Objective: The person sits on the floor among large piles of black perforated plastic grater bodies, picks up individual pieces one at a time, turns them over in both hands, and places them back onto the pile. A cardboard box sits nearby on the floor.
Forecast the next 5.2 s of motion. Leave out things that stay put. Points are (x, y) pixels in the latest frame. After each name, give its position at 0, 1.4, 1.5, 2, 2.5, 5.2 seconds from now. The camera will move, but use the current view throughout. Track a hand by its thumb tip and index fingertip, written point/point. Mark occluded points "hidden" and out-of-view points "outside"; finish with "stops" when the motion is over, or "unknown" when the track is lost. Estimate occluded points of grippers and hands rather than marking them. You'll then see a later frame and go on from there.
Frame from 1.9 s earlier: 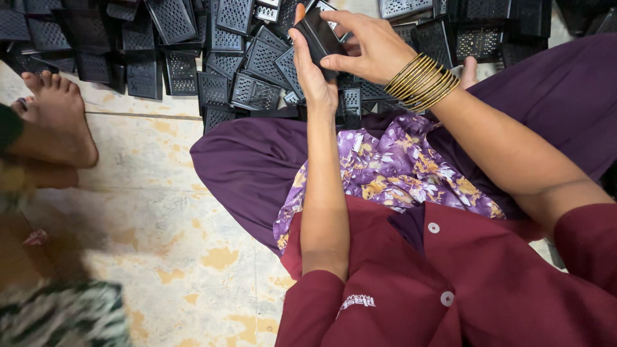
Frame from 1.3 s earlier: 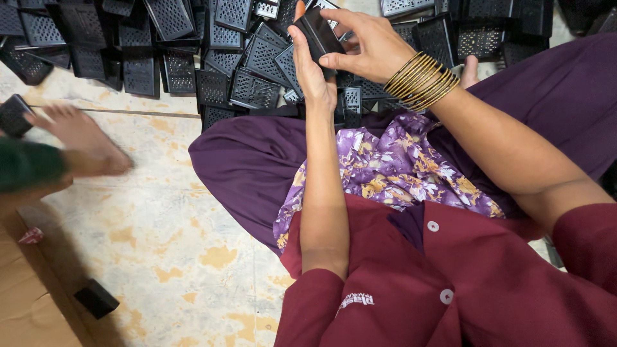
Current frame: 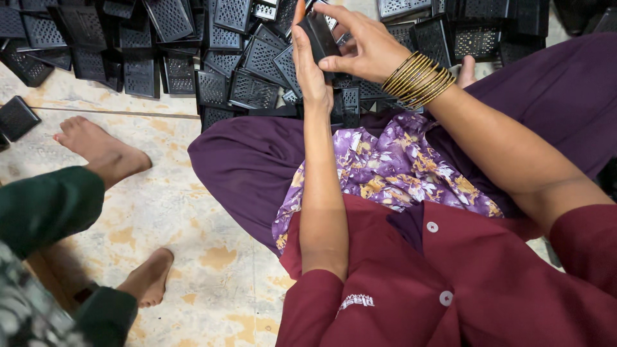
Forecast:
black perforated plastic grater body: (314, 40) (304, 47) (308, 45) (314, 45) (313, 44) (323, 36)
left hand: (293, 33)/(302, 2) (273, 41)/(288, 9) (277, 35)/(295, 4) (284, 34)/(306, 4) (280, 37)/(300, 3) (287, 32)/(311, 1)
right hand: (325, 67)/(317, 3) (327, 63)/(327, 8) (324, 55)/(329, 3) (320, 61)/(317, 5) (314, 68)/(310, 7) outside

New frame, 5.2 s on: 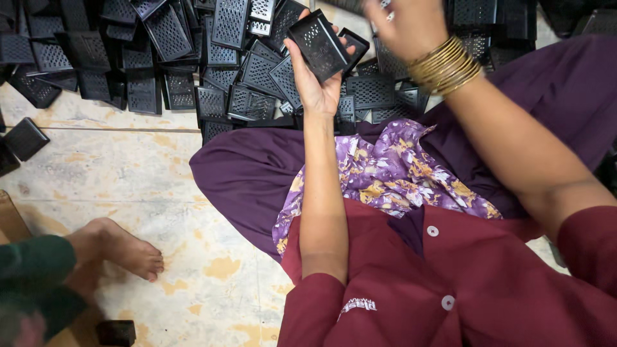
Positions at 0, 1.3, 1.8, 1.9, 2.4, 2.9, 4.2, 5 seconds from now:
black perforated plastic grater body: (319, 45) (319, 43) (316, 62) (315, 66) (312, 83) hidden hidden hidden
left hand: (284, 44)/(306, 13) (298, 38)/(308, 13) (293, 43)/(313, 26) (283, 45)/(301, 20) (247, 71)/(281, 87) (261, 75)/(284, 54) (295, 35)/(285, 24) (241, 15)/(233, 14)
right hand: (363, 9)/(376, 2) (336, 57)/outside (322, 74)/(322, 7) (327, 66)/outside (338, 95)/(331, 75) (366, 46)/(364, 38) unknown

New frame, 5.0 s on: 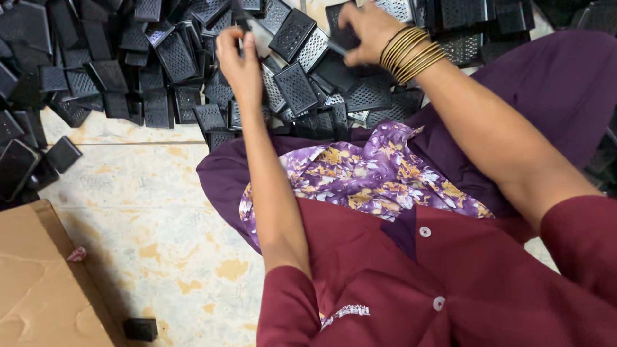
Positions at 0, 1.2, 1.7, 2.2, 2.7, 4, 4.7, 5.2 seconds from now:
black perforated plastic grater body: (342, 26) (310, 76) (315, 68) (315, 71) (313, 73) (314, 70) (309, 71) (314, 74)
left hand: (252, 32)/(245, 32) (266, 73)/(274, 44) (278, 67)/(288, 40) (277, 66)/(284, 41) (274, 65)/(284, 41) (276, 63)/(292, 41) (265, 64)/(282, 41) (274, 64)/(293, 44)
right hand: (343, 64)/(340, 22) (312, 99)/(299, 47) (319, 93)/(308, 36) (317, 92)/(308, 39) (318, 95)/(304, 45) (317, 91)/(309, 36) (315, 91)/(312, 44) (317, 93)/(310, 43)

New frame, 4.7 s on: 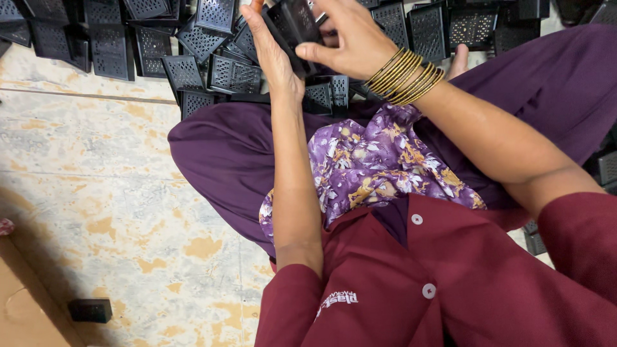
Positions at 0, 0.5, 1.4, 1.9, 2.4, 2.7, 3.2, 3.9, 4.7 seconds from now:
black perforated plastic grater body: (294, 32) (300, 36) (336, 8) hidden hidden hidden hidden hidden hidden
black perforated plastic grater body: hidden hidden hidden hidden hidden (258, 23) (279, 38) (297, 35) (288, 60)
left hand: (244, 16)/outside (255, 18)/outside outside unknown
right hand: (300, 56)/outside (303, 59)/outside (340, 35)/outside (320, 81)/(314, 41) (308, 33)/outside (296, 22)/outside unknown

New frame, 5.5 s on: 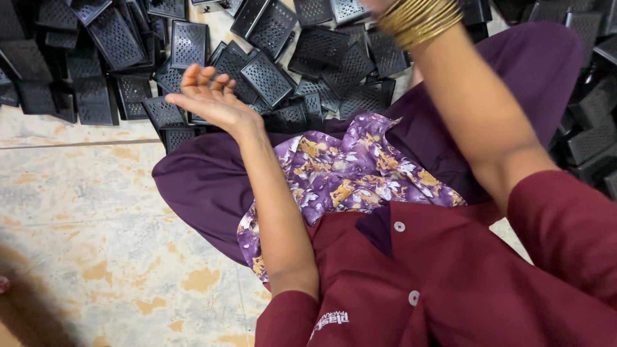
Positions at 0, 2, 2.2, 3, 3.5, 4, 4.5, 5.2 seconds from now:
left hand: (169, 100)/(197, 68) outside outside outside outside outside outside outside

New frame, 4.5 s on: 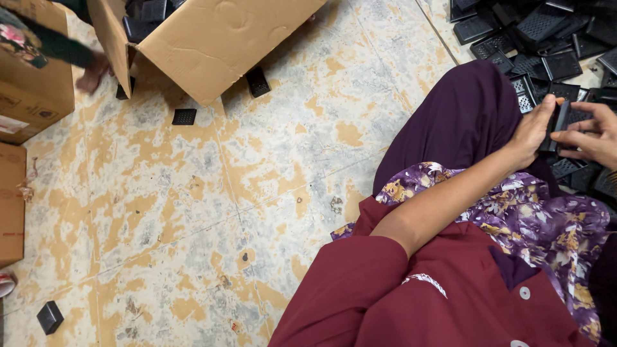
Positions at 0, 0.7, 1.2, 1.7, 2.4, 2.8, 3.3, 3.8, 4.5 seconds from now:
black perforated plastic grater body: (558, 123) (557, 132) (559, 137) (561, 134) (562, 136) (536, 139) (493, 149) stops
left hand: (554, 83)/(577, 91) (564, 90)/(580, 95) (568, 93)/(584, 92) (565, 89)/(584, 90) (568, 87)/(585, 85) (526, 107)/(546, 98) (487, 120)/(503, 112) (482, 125)/(498, 117) (466, 126)/(495, 142)
right hand: (544, 132)/(564, 100) (541, 137)/(562, 102) (542, 135)/(563, 102) (544, 134)/(562, 99) (544, 138)/(568, 104) (522, 159)/(549, 120) (483, 163)/(515, 127) (479, 169)/(511, 133) (480, 166)/(517, 133)

